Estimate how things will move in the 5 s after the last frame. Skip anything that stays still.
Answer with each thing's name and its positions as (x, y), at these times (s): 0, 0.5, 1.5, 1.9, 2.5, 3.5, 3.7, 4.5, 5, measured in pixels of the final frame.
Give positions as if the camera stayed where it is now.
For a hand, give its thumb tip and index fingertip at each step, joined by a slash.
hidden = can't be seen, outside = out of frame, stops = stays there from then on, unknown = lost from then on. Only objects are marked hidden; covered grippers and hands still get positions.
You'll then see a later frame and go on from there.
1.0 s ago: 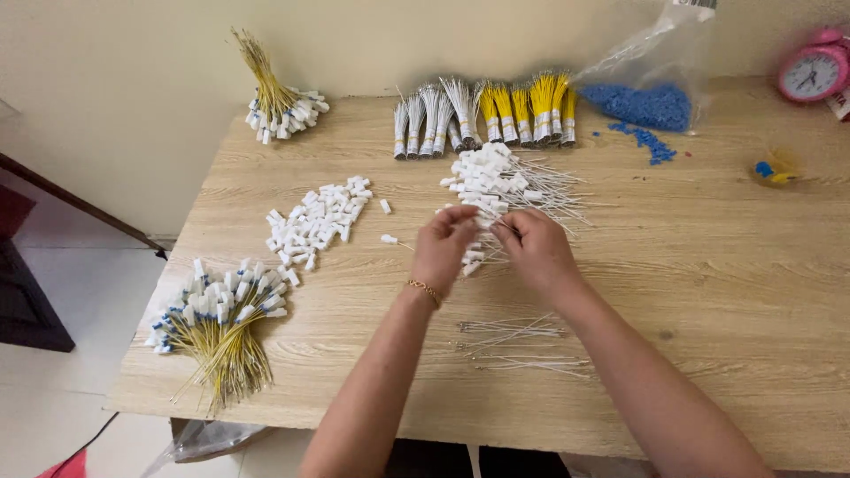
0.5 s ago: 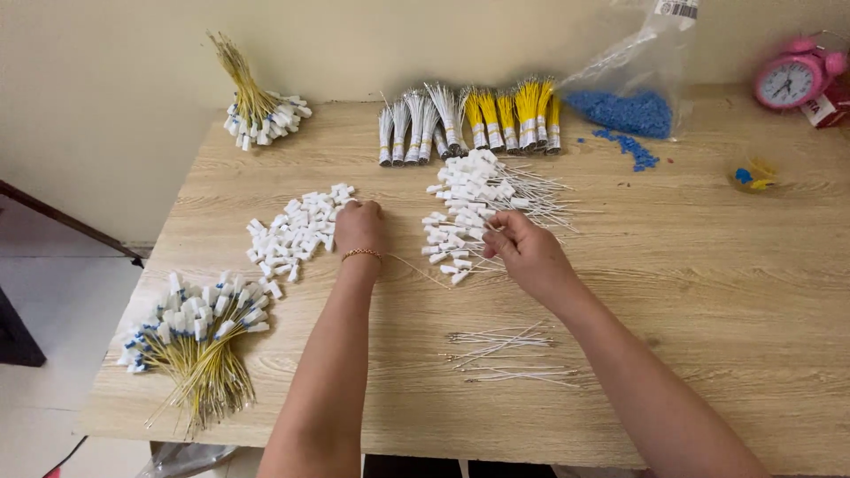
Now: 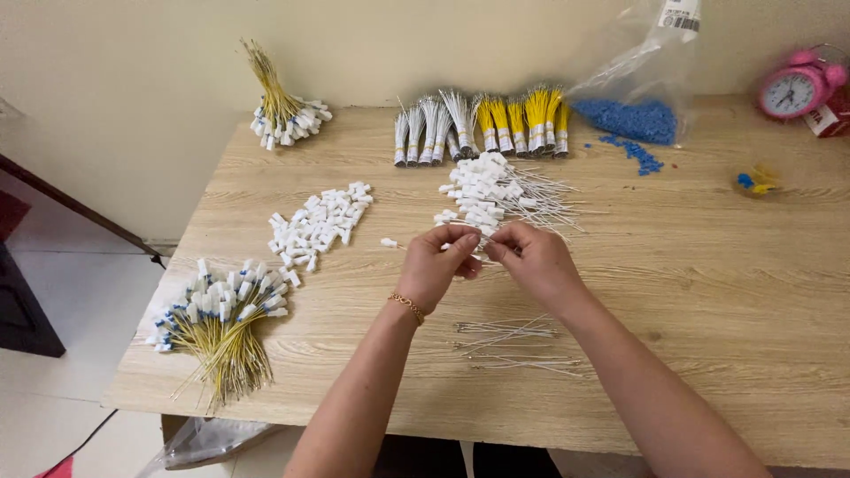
white wire with white connector attached: (401, 247) (401, 247) (401, 247) (401, 247) hidden (397, 254) (440, 217) hidden hidden
small bunch of thin white wires: (490, 240) (488, 238) (494, 243) (494, 241) (488, 238) (505, 261) (549, 246) (491, 243) (490, 246)
left hand: (475, 239)/(475, 234) (472, 239)/(476, 241) (469, 242)/(474, 228) (470, 241)/(473, 227) (438, 228)/(428, 214) (347, 235)/(340, 226) (365, 240)/(360, 229) (449, 240)/(454, 229) (460, 240)/(466, 231)
right hand: (488, 247)/(491, 240) (486, 241)/(489, 235) (485, 250)/(484, 242) (494, 244)/(492, 239) (489, 237)/(486, 238) (424, 258)/(426, 258) (474, 230)/(483, 236) (488, 243)/(484, 239) (488, 248)/(489, 251)

